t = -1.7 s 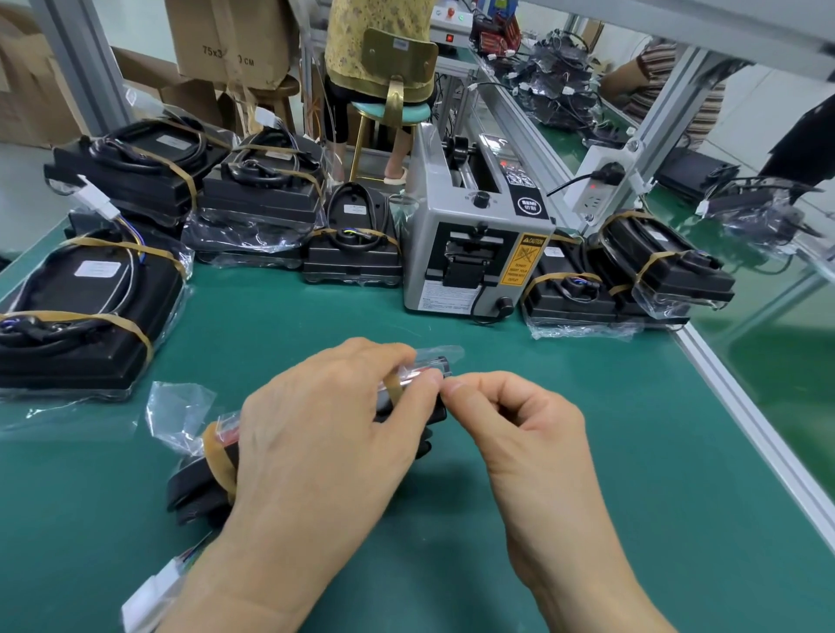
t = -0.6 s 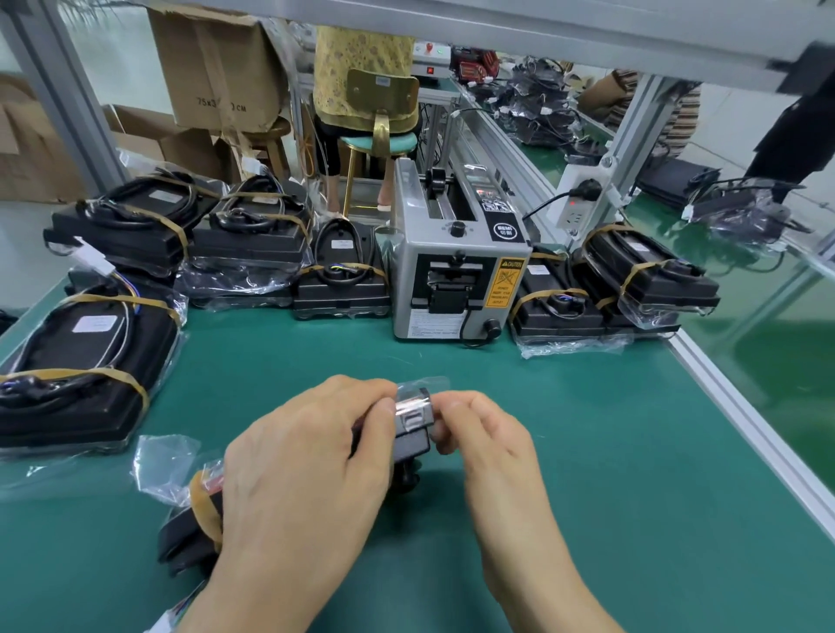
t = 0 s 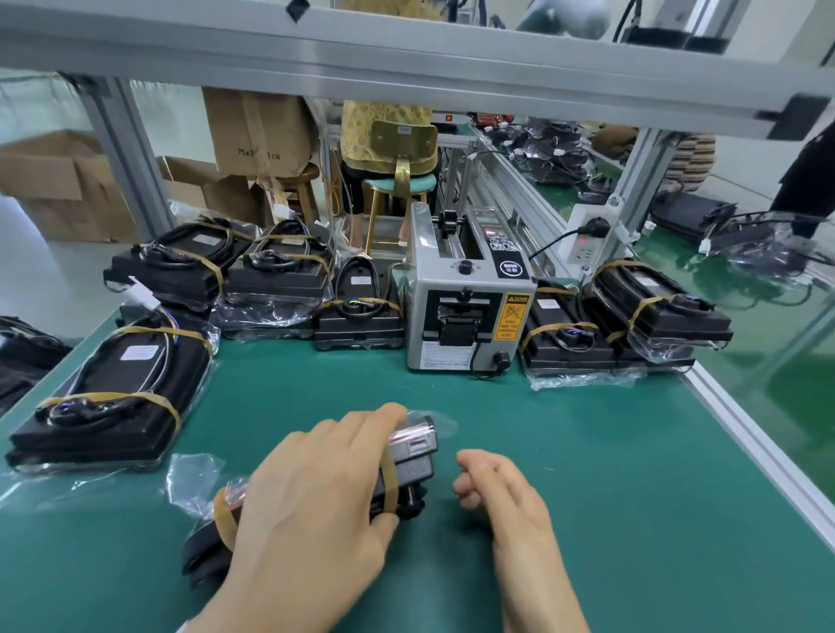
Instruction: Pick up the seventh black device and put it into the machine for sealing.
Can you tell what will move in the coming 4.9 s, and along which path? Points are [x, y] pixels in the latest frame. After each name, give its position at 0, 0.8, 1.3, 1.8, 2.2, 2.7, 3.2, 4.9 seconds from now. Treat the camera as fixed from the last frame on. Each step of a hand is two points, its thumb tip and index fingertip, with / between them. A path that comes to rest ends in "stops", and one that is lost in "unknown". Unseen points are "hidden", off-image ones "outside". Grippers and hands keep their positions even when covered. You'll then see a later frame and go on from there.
black device with red face, plastic film and rubber bands: [313, 499] [383, 452] [367, 445] [364, 446] [367, 434] [363, 433] [376, 453] [382, 421]
left hand: [396, 590]/[406, 453] [343, 533]/[333, 379] [332, 521]/[294, 365] [362, 455]/[380, 386] [370, 465]/[361, 355] [375, 454]/[383, 383] [384, 460]/[390, 433] [381, 443]/[383, 384]
right hand: [454, 462]/[446, 471] [408, 520]/[432, 337] [398, 504]/[411, 391] [390, 490]/[393, 387] [397, 475]/[398, 374] [415, 466]/[390, 344] [422, 421]/[380, 367] [474, 307]/[485, 325]

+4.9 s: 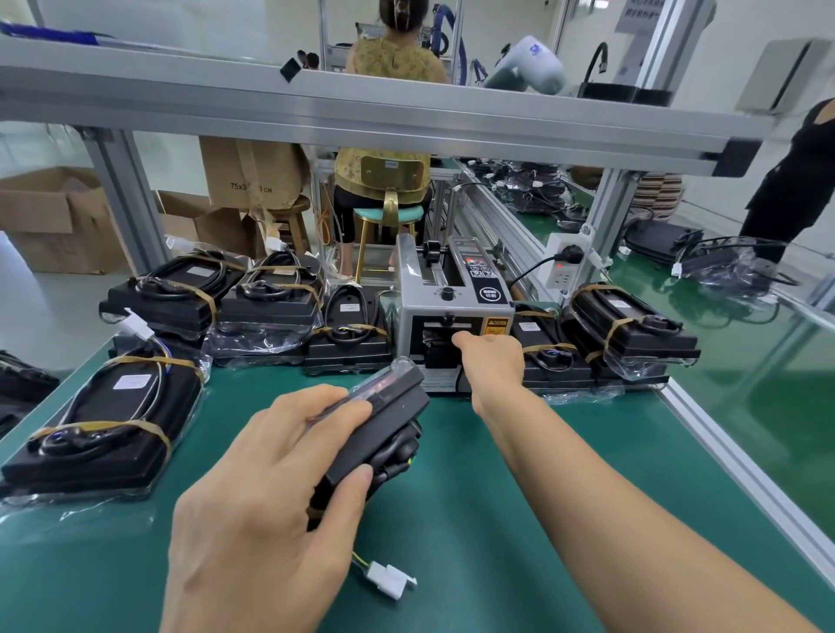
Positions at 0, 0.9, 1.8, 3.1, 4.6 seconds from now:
black device with red face, plastic film and rubber bands: [365, 437] [366, 453] [362, 456] [325, 464] [359, 486]
left hand: [364, 458]/[366, 404] [382, 477]/[365, 404] [377, 494]/[356, 394] [237, 523]/[203, 433] [328, 461]/[318, 450]
right hand: [456, 331]/[466, 348] [371, 418]/[381, 430] [387, 409]/[397, 408] [363, 520]/[357, 412] [393, 519]/[376, 449]

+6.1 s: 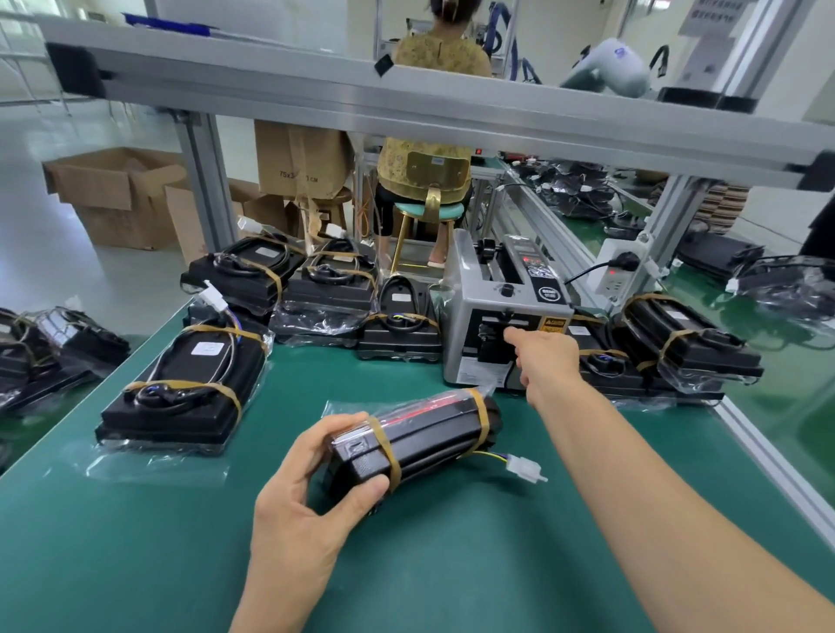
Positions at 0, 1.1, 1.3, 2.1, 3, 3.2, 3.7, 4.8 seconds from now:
black device with red face, plastic film and rubber bands: [411, 441] [394, 450] [396, 450] [407, 451] [417, 449] stops
left hand: [398, 492]/[366, 425] [385, 486]/[363, 425] [385, 489]/[363, 426] [386, 492]/[364, 425] [398, 455]/[396, 376] [465, 447]/[459, 412] [454, 403]/[450, 411] [456, 462]/[450, 430]
right hand: [505, 323]/[508, 332] [356, 443]/[362, 438] [363, 439]/[362, 441] [421, 432]/[399, 416] [459, 463]/[460, 398] [460, 468]/[464, 402] [471, 449]/[463, 416] [476, 411]/[463, 408]

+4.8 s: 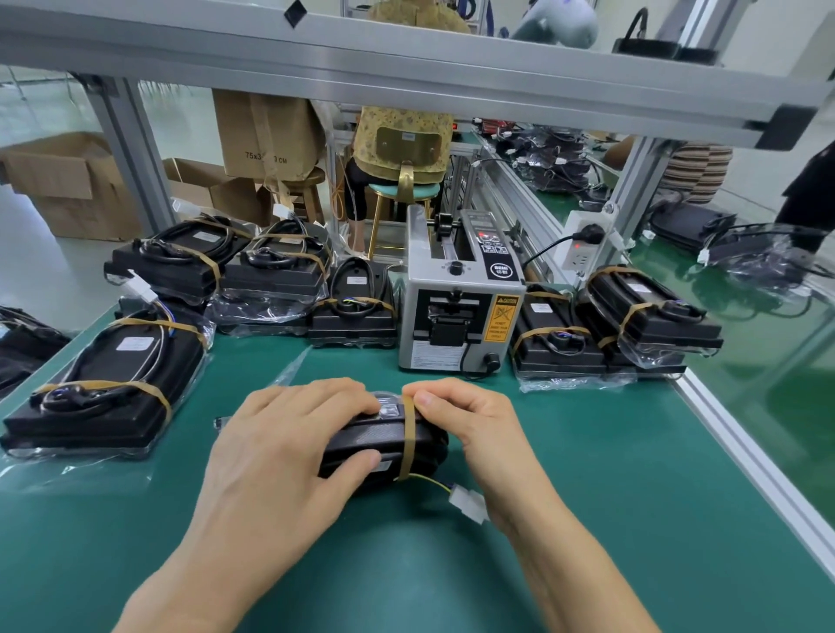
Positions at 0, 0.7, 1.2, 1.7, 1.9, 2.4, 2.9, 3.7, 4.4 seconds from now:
black device with red face, plastic film and rubber bands: [346, 441] [336, 443] [336, 443] [333, 442] [327, 447] [329, 448] [330, 450] [338, 446] [361, 413]
left hand: [377, 456]/[378, 420] [373, 454]/[374, 412] [374, 451]/[374, 410] [378, 451]/[371, 408] [380, 457]/[373, 413] [379, 460]/[372, 413] [377, 453]/[374, 413] [375, 481]/[375, 404] [336, 485]/[316, 342]
right hand: [414, 398]/[399, 395] [462, 331]/[459, 342] [460, 310]/[467, 319] [408, 396]/[402, 412] [391, 411]/[389, 420] [395, 412]/[393, 403] [394, 409]/[401, 408] [444, 438]/[445, 412] [462, 483]/[443, 346]

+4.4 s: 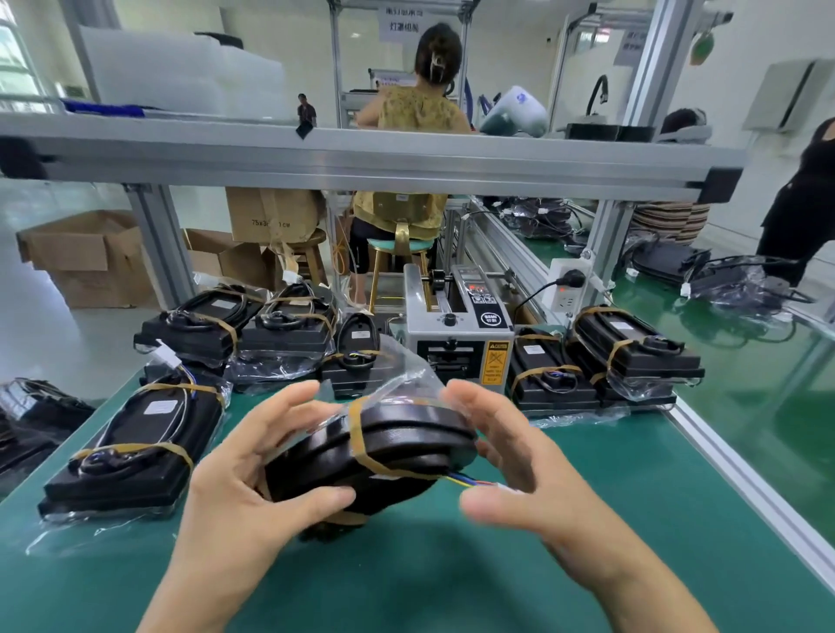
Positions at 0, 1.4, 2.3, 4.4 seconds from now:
black device with red face, plastic film and rubber bands: [372, 457] [397, 486] [384, 497] [335, 481]
left hand: [352, 525]/[331, 396] [406, 513]/[403, 433] [404, 509]/[399, 434] [350, 516]/[322, 424]
right hand: [462, 513]/[440, 393] [413, 535]/[409, 444] [405, 455]/[400, 444] [344, 437]/[332, 427]

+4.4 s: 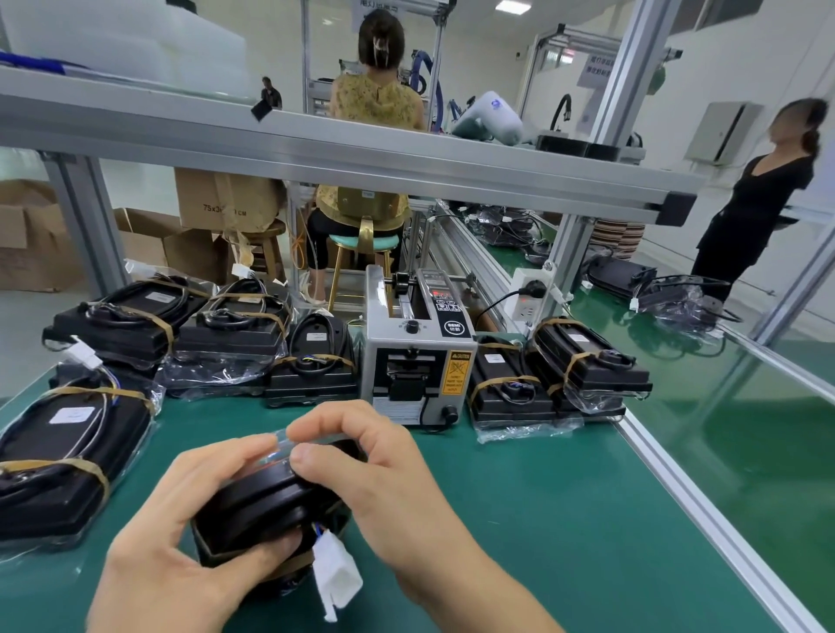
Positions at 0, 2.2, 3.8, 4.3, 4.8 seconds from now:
black device with red face, plastic film and rubber bands: [274, 509] hidden [413, 457] [315, 442] [226, 428]

